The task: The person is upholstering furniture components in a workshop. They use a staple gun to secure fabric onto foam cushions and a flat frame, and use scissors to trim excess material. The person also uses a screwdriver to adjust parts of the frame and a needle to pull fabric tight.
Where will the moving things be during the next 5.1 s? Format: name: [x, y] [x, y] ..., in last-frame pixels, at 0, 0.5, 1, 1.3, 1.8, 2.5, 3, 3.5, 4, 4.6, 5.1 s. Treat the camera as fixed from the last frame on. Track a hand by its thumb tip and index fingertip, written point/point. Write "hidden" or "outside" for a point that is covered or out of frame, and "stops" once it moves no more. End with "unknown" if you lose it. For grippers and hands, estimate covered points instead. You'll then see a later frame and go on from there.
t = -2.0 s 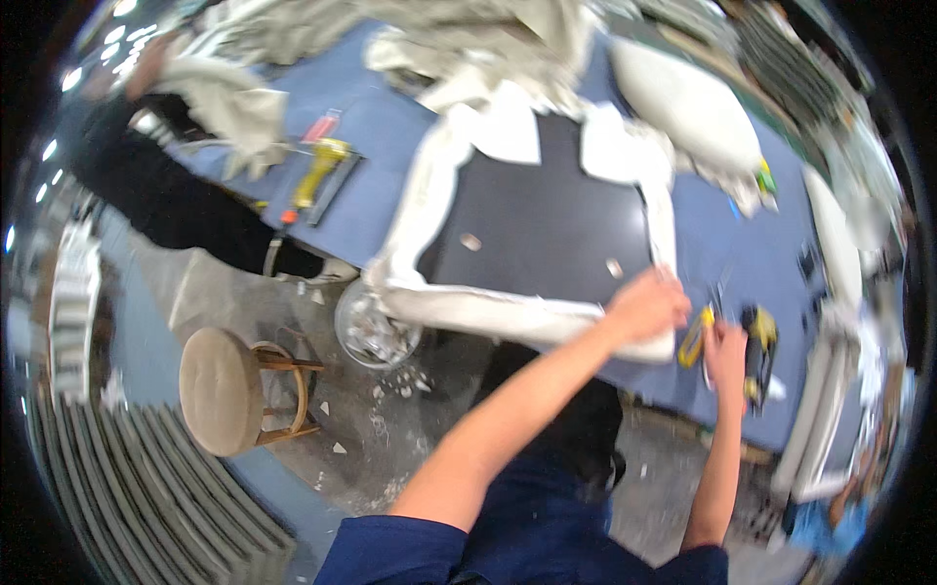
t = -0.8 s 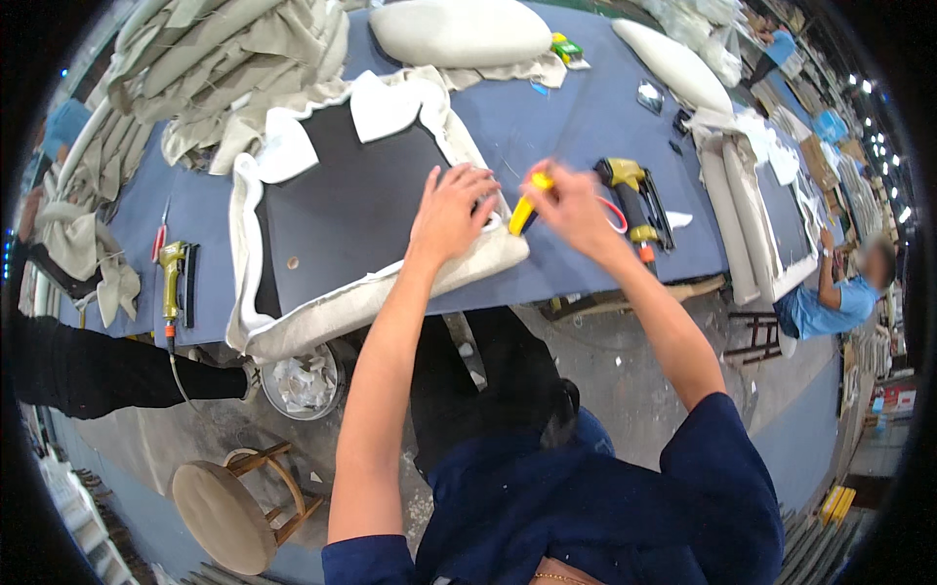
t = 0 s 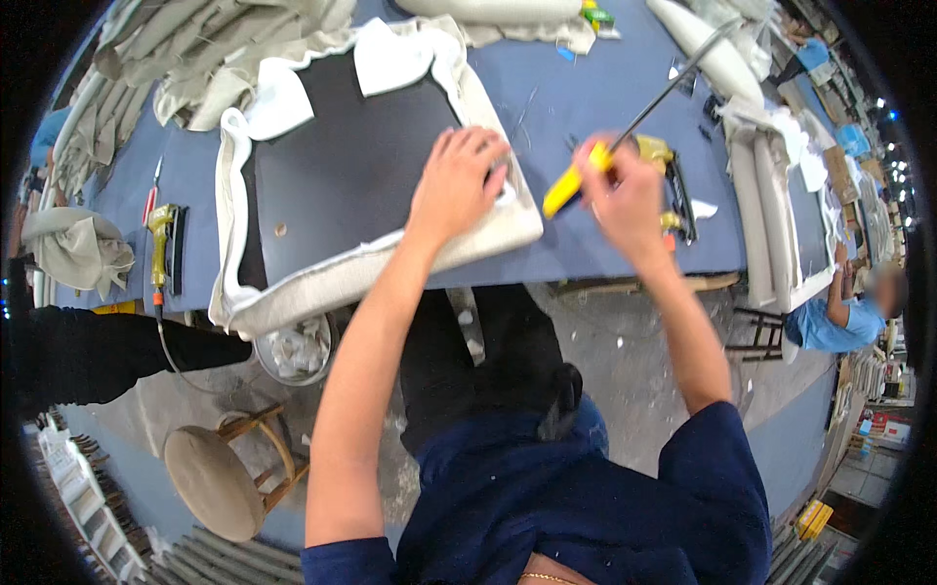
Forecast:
beige seat cushion with black backing board: [359, 168] [363, 167] [398, 172] [378, 185] [350, 171] [353, 170] [368, 184] [345, 201] [373, 195] [360, 205] [366, 207]
long yellow-handled screwdriver: [615, 145] [625, 156] [553, 176] [545, 177] [553, 170] [587, 187] [587, 187] [561, 223] [604, 359] [625, 351] [652, 323]
left hand: [500, 166]/[503, 148] [492, 167]/[493, 147] [515, 251]/[534, 225] [542, 250]/[542, 242] [241, 245]/[226, 237] [313, 291]/[289, 298] [522, 282]/[497, 289] [512, 303]/[496, 262] [513, 285]/[498, 261] [511, 273]/[498, 263] [513, 272]/[492, 267]
right hand: [580, 156]/[585, 152] [592, 158]/[591, 162] [547, 177]/[556, 184] [547, 179]/[556, 188] [546, 192]/[557, 167] [588, 201]/[577, 190] [575, 209]/[580, 192] [562, 255]/[556, 227] [628, 396]/[627, 364] [657, 389]/[656, 355] [697, 357]/[694, 317]

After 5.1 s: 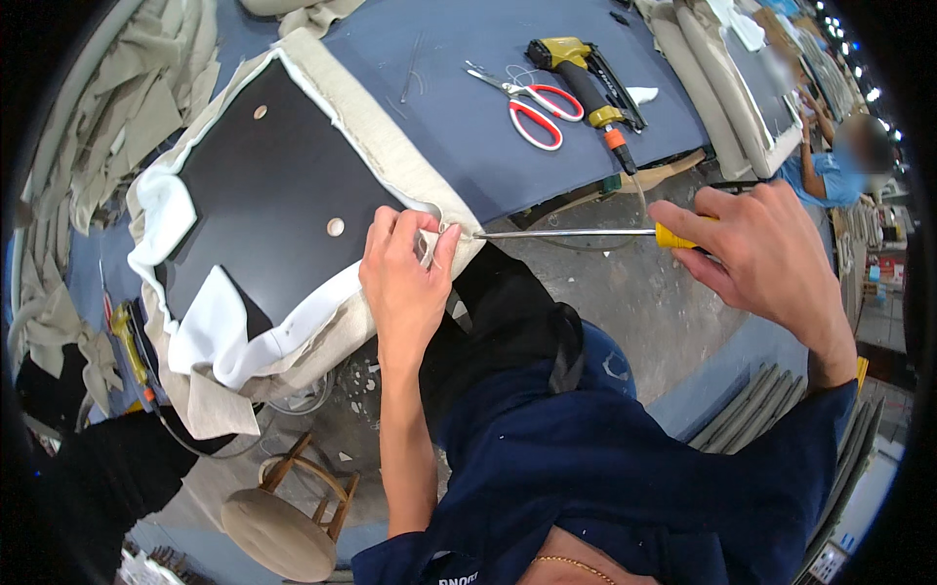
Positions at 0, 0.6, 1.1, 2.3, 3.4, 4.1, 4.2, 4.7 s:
long yellow-handled screwdriver: [622, 233] [607, 219] [578, 278] [621, 231] [568, 276] [559, 289] [560, 295] [554, 300]
left hand: [454, 227]/[430, 231] [447, 233]/[426, 240] [432, 225]/[413, 232] [455, 225]/[429, 229] stops
right hand: [686, 257]/[668, 213] [675, 236]/[688, 227] [611, 311]/[611, 278] [681, 255]/[670, 211] [598, 301]/[599, 291] [587, 320]/[592, 311] [584, 325]/[589, 315] [576, 332]/[583, 321]

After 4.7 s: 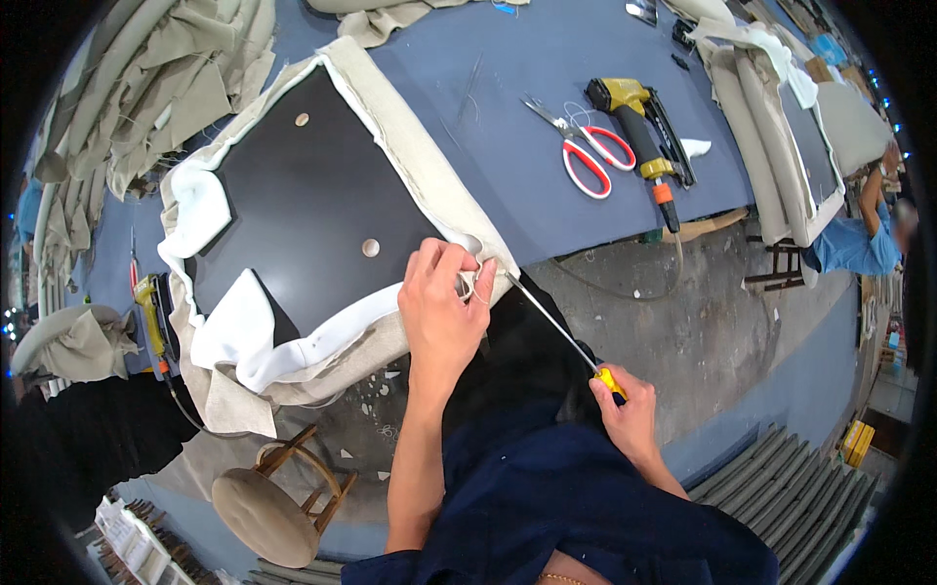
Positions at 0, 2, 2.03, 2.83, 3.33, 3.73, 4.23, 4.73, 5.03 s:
beige seat cushion with black backing board: [325, 222] [350, 205] [352, 208] [330, 217] [309, 229] [282, 227] [304, 235] [106, 129] hidden
long yellow-handled screwdriver: [577, 347] [535, 338] [536, 339] [549, 129] [522, 124] [531, 122] [566, 176] [506, 154] [500, 159]
left hand: [491, 260]/[465, 268] [461, 256]/[438, 261] [461, 256]/[438, 262] [477, 263]/[456, 267] [484, 259]/[463, 261] [499, 250]/[444, 246] [519, 277]/[503, 283] [186, 9]/[217, 40] unknown
right hand: [594, 381]/[602, 370] [564, 341]/[564, 381] [560, 344]/[562, 385] [569, 137]/[530, 180] [520, 134]/[503, 161] [532, 132]/[515, 162] [553, 178]/[537, 196] [503, 149]/[504, 187] [497, 152]/[502, 192]

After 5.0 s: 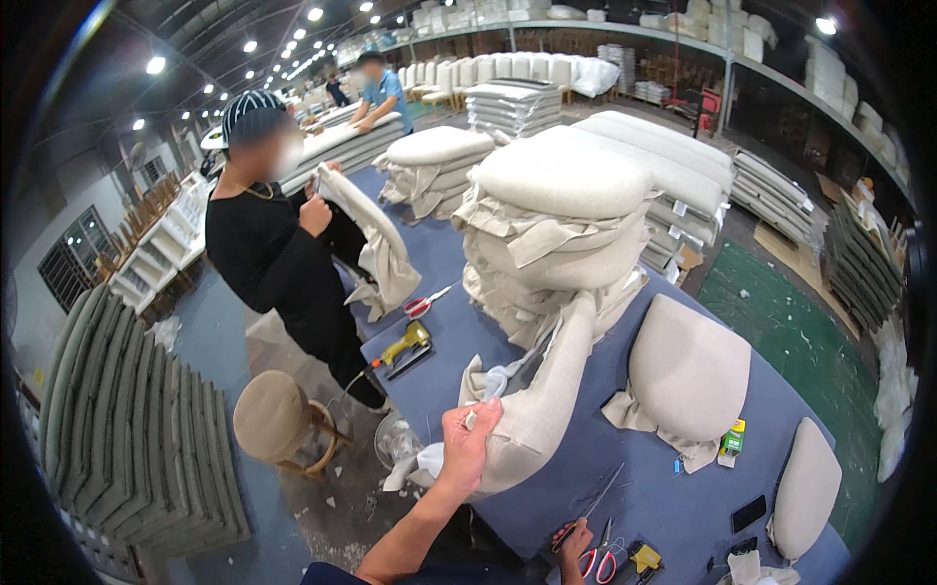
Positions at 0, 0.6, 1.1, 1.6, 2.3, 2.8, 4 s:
beige seat cushion with black backing board: [520, 407] [515, 447] [537, 437] [554, 461] [567, 494] [577, 463] [543, 484]
long yellow-handled screwdriver: [587, 516] [609, 506] [595, 514] stops
left hand: [491, 400]/[501, 421] [457, 385]/[485, 393] [526, 456]/[527, 461] [534, 464]/[548, 410] [554, 505]/[560, 496] [576, 464]/[573, 454] [557, 502]/[562, 428]
right hand: [586, 516]/[565, 528] [605, 508]/[604, 513] [554, 454]/[599, 407] [592, 467]/[610, 424] [624, 477]/[626, 439] [616, 503]/[643, 479] [575, 490]/[585, 465]

